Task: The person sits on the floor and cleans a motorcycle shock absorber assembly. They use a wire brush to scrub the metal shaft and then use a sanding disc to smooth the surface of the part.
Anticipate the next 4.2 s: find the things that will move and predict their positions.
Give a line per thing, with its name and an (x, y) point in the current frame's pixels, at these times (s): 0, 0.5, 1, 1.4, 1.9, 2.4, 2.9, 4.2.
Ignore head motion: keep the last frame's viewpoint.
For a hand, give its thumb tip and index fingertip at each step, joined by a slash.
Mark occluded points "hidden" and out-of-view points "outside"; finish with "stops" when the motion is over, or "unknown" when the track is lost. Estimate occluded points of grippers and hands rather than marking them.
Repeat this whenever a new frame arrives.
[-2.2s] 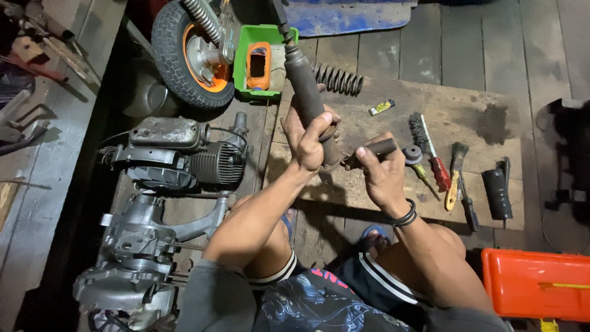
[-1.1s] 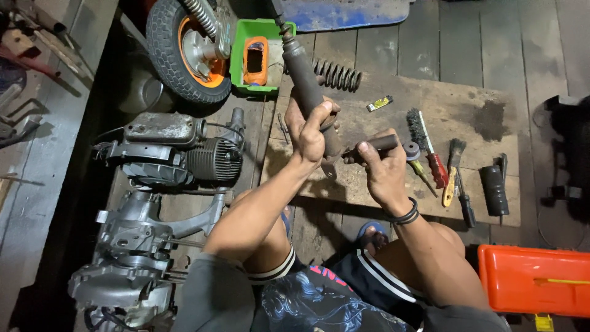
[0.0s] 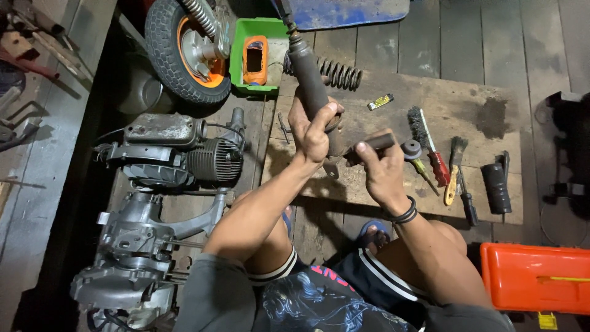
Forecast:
rusty shock absorber: (306, 72) (297, 74) (297, 75) (298, 73) (301, 72) (313, 72) (318, 74) (299, 70)
dark-handled scraping tool: (372, 145) (377, 145) (374, 140) (378, 143) (370, 144) (360, 159) (376, 152) (352, 169)
left hand: (334, 101)/(328, 96) (326, 97)/(319, 90) (325, 97)/(320, 92) (324, 92)/(318, 91) (327, 93)/(319, 89) (337, 100)/(330, 94) (340, 101)/(332, 95) (328, 97)/(318, 93)
right hand: (358, 143)/(361, 146) (367, 140)/(372, 143) (360, 137)/(362, 142) (366, 138)/(369, 143) (360, 141)/(363, 146) (344, 158)/(347, 150) (356, 147)/(361, 142) (338, 162)/(344, 156)

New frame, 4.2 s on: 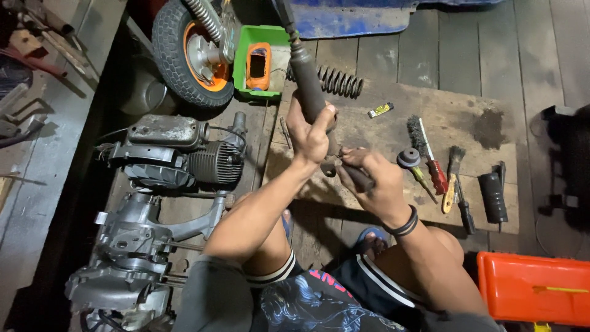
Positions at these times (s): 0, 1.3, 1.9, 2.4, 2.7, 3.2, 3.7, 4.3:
rusty shock absorber: (306, 77) (293, 76) (266, 93) (276, 99) (284, 103) (290, 106) (273, 100) (285, 104)
dark-handled scraping tool: (356, 175) (422, 150) (373, 148) (359, 146) (354, 147) (351, 136) (352, 141) (348, 140)
left hand: (334, 105)/(324, 100) (325, 94)/(316, 80) (304, 89)/(292, 89) (310, 94)/(304, 99) (328, 98)/(318, 105) (335, 91)/(324, 99) (309, 83)/(304, 93) (317, 85)/(308, 93)
right hand: (342, 168)/(348, 162) (409, 133)/(396, 134) (367, 149)/(378, 124) (352, 141)/(351, 125) (348, 141)/(351, 136) (345, 131)/(352, 126) (345, 135)/(349, 130) (344, 134)/(346, 127)

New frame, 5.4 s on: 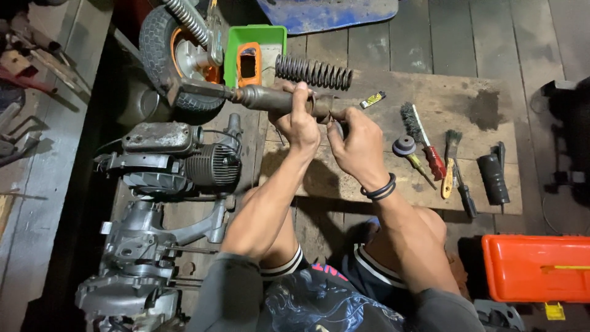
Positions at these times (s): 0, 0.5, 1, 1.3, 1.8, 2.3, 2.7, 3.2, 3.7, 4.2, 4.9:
rusty shock absorber: (264, 99) (262, 90) (250, 87) (266, 94) (276, 89) (279, 99) (269, 93) (256, 73) (297, 63) (308, 70) (332, 85)
dark-handled scraping tool: (340, 130) (341, 128) (344, 132) (340, 135) (332, 138) (334, 136) (353, 134) (382, 125) (363, 148) (356, 155) (356, 159)
left hand: (300, 82)/(292, 91) (299, 84)/(293, 90) (288, 81)/(281, 86) (303, 86)/(295, 92) (320, 88)/(309, 89) (314, 87)/(306, 95) (310, 87)/(303, 94) (288, 74)/(293, 89) (310, 81)/(323, 89) (322, 89)/(332, 96) (341, 106)/(343, 115)
right hand: (331, 126)/(335, 120) (329, 125)/(331, 115) (333, 129)/(334, 123) (333, 131)/(336, 126) (328, 139)/(336, 131) (332, 135)/(335, 128) (341, 130)/(345, 121) (367, 125)/(368, 116) (350, 143)/(346, 140) (339, 154)/(352, 155) (344, 164)/(352, 161)

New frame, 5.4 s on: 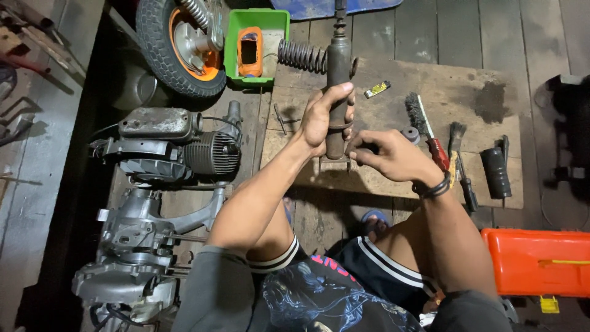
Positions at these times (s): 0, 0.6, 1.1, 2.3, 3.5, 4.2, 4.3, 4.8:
rusty shock absorber: (338, 65) (332, 62) (341, 67) (321, 64) (323, 65) (349, 75) stops
left hand: (350, 85)/(353, 100) (346, 84)/(348, 97) (351, 89)/(350, 102) (337, 83)/(342, 97) (340, 85)/(343, 98) (358, 97)/(359, 110) stops
right hand: (350, 152)/(347, 151) (357, 149)/(350, 147) (353, 156)/(356, 154) (359, 149)/(353, 148) (359, 151)/(356, 149) (356, 158)/(364, 159) (354, 159)/(365, 159) (349, 157)/(360, 159)

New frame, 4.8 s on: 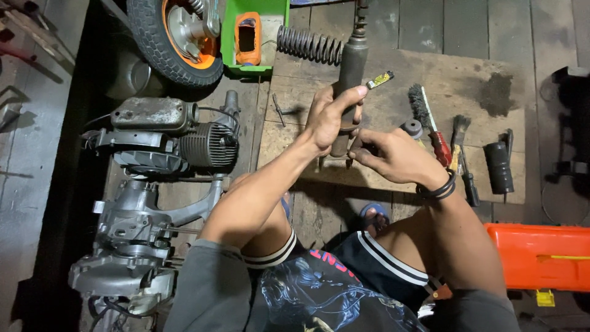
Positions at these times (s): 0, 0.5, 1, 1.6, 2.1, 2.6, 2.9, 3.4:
right hand: (352, 152)/(363, 154) (357, 153)/(364, 153) (354, 156)/(356, 153) (353, 155)/(356, 156) (354, 150)/(366, 153) (359, 144)/(371, 152) (357, 155)/(373, 158) (362, 149)/(376, 156)

